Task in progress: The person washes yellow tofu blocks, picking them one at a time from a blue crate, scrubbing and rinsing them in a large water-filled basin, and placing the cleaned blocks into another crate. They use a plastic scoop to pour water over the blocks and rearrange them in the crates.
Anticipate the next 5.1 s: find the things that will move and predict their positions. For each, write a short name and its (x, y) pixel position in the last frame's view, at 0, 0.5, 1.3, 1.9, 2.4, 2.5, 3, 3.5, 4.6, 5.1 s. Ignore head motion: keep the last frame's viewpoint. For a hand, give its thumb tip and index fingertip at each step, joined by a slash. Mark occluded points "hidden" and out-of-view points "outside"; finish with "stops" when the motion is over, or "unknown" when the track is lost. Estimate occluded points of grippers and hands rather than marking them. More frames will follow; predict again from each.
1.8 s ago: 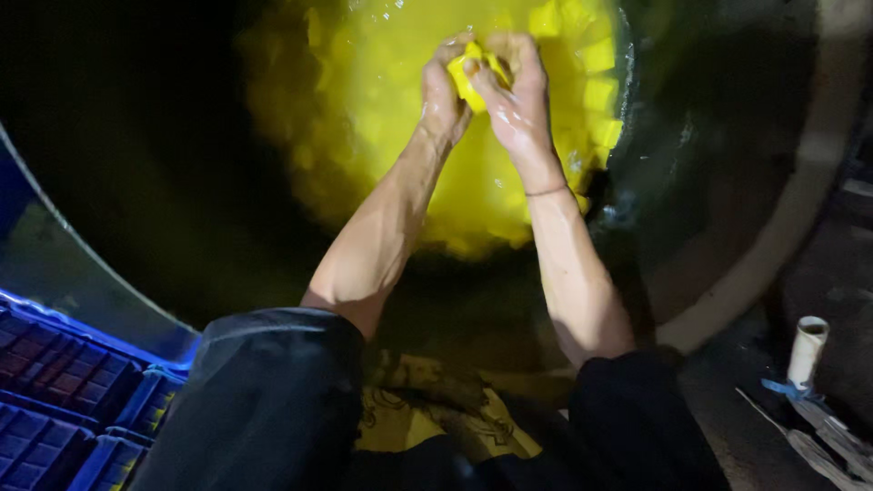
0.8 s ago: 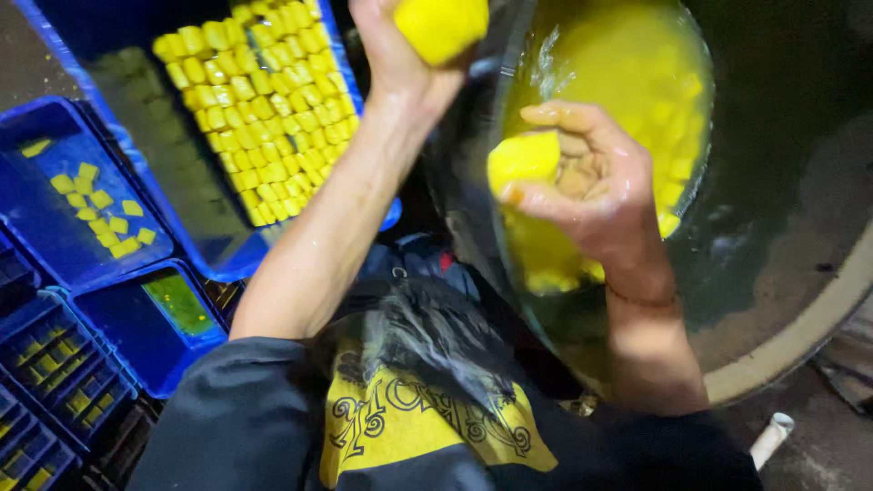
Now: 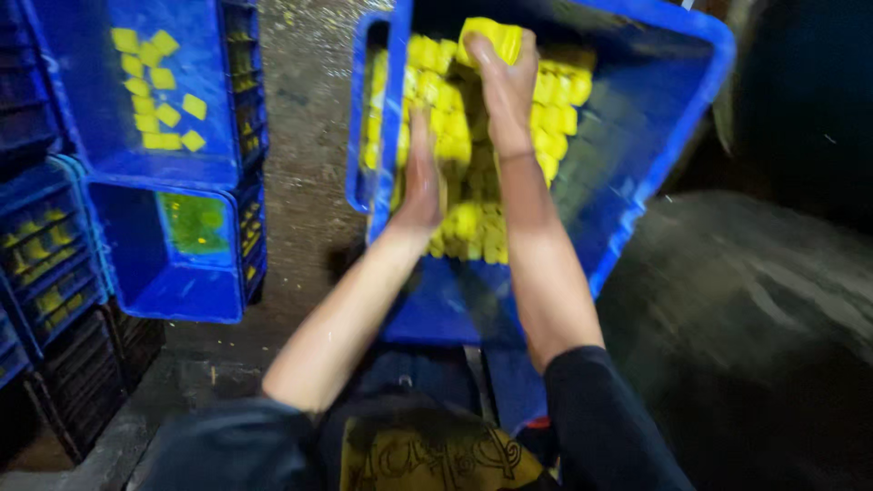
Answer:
cream plastic water scoop: hidden hidden (599, 365) (610, 358) (549, 403) (540, 402) (543, 453) (519, 377) (725, 304) (780, 396)
left hand: (424, 115)/(426, 94) (439, 182)/(403, 146) (510, 215)/(518, 190) (456, 240)/(462, 209) unknown
right hand: (460, 10)/(508, 1) (511, 205)/(515, 181) (542, 393)/(530, 384) (568, 353)/(566, 351) (510, 390)/(522, 391) (513, 388)/(521, 386) (492, 474)/(496, 466) (495, 454)/(493, 447) (592, 388)/(626, 381) (730, 415)/(732, 402)

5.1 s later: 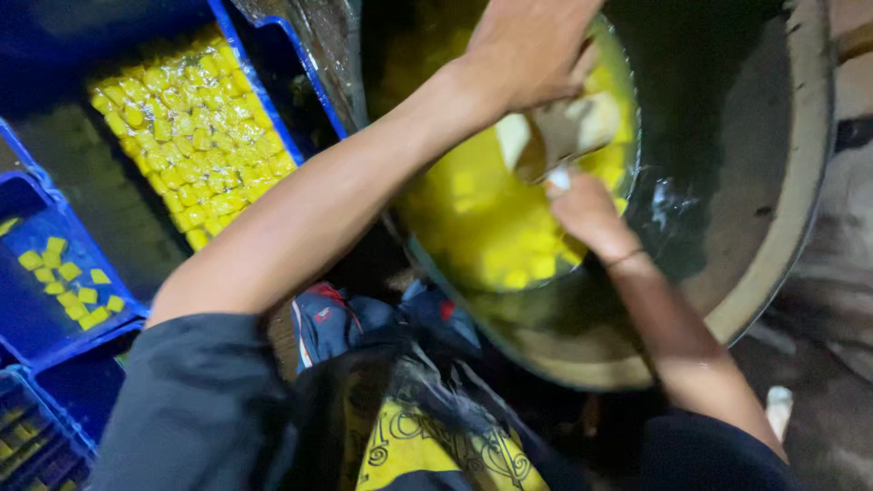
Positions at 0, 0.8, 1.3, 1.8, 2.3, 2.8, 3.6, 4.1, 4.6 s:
cream plastic water scoop: (559, 134) (498, 124) (519, 104) (512, 219) (525, 106) (511, 110) (537, 152) outside (547, 90)
left hand: (577, 66)/(572, 19) (438, 170)/(423, 144) (603, 350)/(562, 324) (566, 336)/(556, 312) (467, 149)/(448, 100) (473, 168)/(442, 136) (527, 208)/(498, 159) (303, 306)/(278, 297) (484, 67)/(476, 64)
right hand: (555, 186)/(556, 176) (499, 160)/(500, 166) (604, 176)/(590, 177) (573, 291)/(580, 257) (528, 161)/(529, 155) (523, 161)/(519, 158) (628, 247)/(596, 233) (324, 455)/(297, 425) (552, 139)/(550, 130)

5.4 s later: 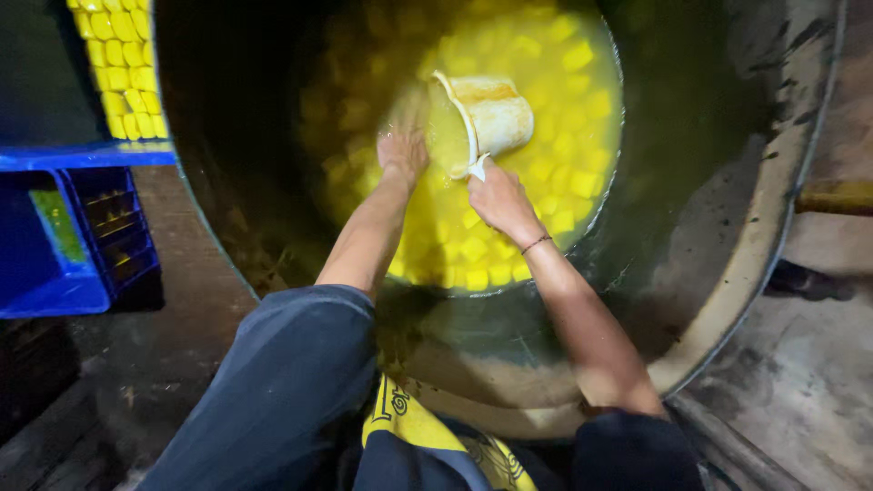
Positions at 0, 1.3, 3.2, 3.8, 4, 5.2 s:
cream plastic water scoop: (479, 123) (359, 219) (448, 86) (471, 170) (543, 102) (497, 110)
left hand: (422, 135)/(422, 112) (451, 356)/(429, 326) (472, 370)/(456, 330) (464, 359)/(442, 326) (477, 166)/(478, 152) (445, 135)/(447, 91)
right hand: (475, 178)/(478, 173) (377, 327)/(398, 284) (511, 249)/(507, 227) (442, 282)/(462, 253) (512, 172)/(516, 160) (500, 161)/(498, 162)

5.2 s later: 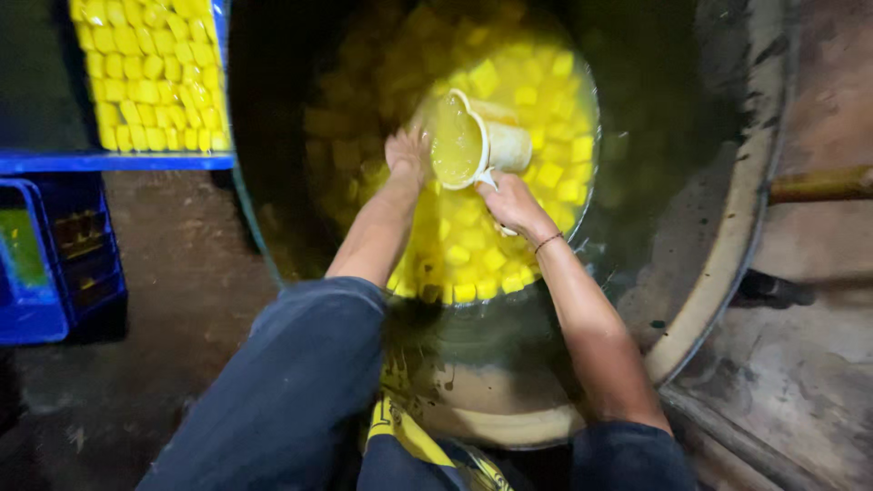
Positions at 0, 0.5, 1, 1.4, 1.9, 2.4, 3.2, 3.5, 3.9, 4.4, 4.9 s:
cream plastic water scoop: (477, 139) (424, 131) (313, 238) (501, 135) (483, 147) (483, 141) (114, 150) (422, 124) (558, 430) hidden hidden
left hand: (428, 163)/(430, 123) (450, 398)/(431, 350) (428, 400)/(434, 367) (444, 143)/(447, 94) (425, 176)/(418, 140) (423, 170)/(422, 139) (445, 351)/(431, 310) (477, 324)/(467, 298) (428, 364)/(439, 325) (423, 304)/(424, 261) (313, 330)/(325, 305)
right hand: (481, 184)/(479, 187) (492, 283)/(487, 260) (365, 350)/(369, 315) (480, 186)/(482, 182) (470, 197)/(465, 191) (481, 189)/(481, 189) (296, 350)/(273, 287) (419, 361)/(441, 358) (516, 452)/(545, 458) (385, 362)/(439, 340) (298, 324)/(331, 319)

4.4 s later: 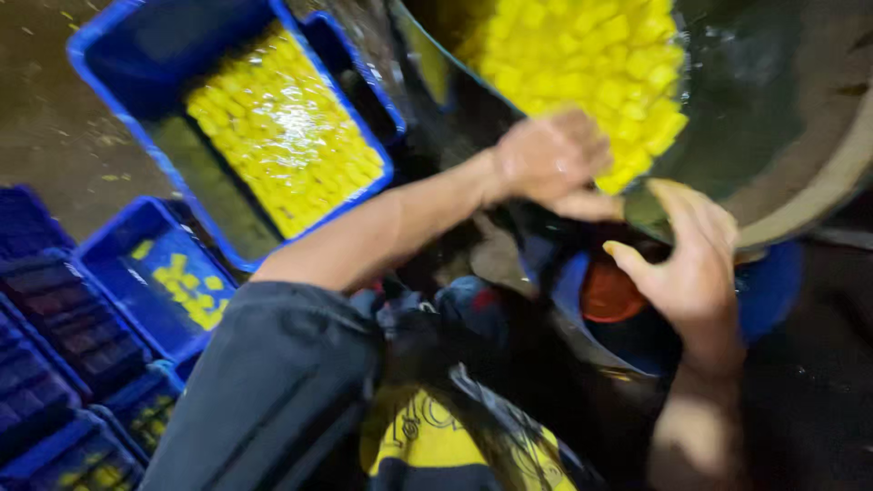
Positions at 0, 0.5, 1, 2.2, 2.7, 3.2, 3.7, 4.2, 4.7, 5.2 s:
stack of yellow tofu blocks: hidden hidden hidden (503, 80) (547, 82) (462, 59) (329, 23) (348, 186) (373, 207) hidden
left hand: (613, 183)/(590, 151) (534, 255)/(528, 235) (502, 149)/(508, 142) (513, 89)/(517, 68) (533, 56)/(543, 53) unknown
right hand: (614, 241)/(659, 185) (518, 259)/(540, 242) (549, 170)/(545, 150) (533, 93)/(542, 77) (542, 66)/(555, 56) (524, 139)/(531, 136) (407, 78)/(407, 19) (334, 204)/(323, 166) (349, 210)/(358, 190) (563, 85)/(573, 77)

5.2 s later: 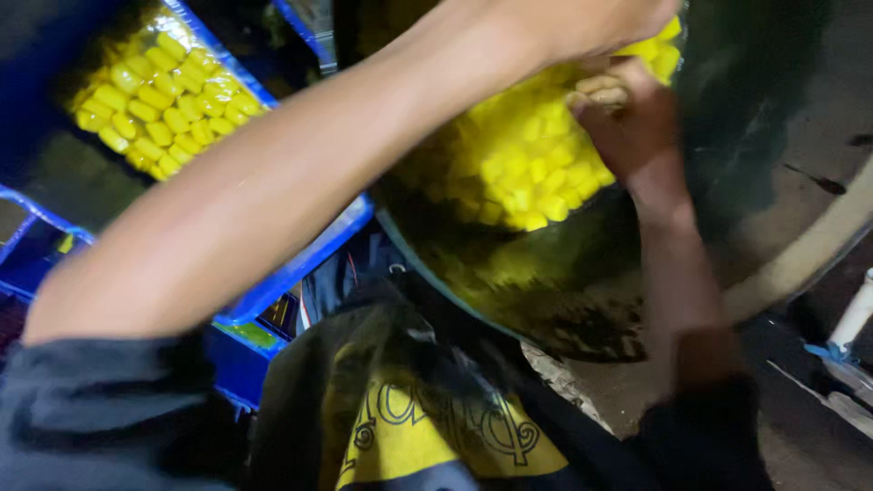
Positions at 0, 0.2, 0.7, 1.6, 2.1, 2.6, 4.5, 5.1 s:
left hand: (660, 3)/(618, 22) (503, 77)/(501, 77) (453, 88)/(449, 80) outside unknown
right hand: (585, 91)/(594, 71) (527, 89)/(551, 79) (522, 52)/(535, 51) (533, 20)/(544, 6) (493, 64)/(519, 44) (404, 174)/(388, 126) (518, 148)/(522, 129) (529, 66)/(547, 58)

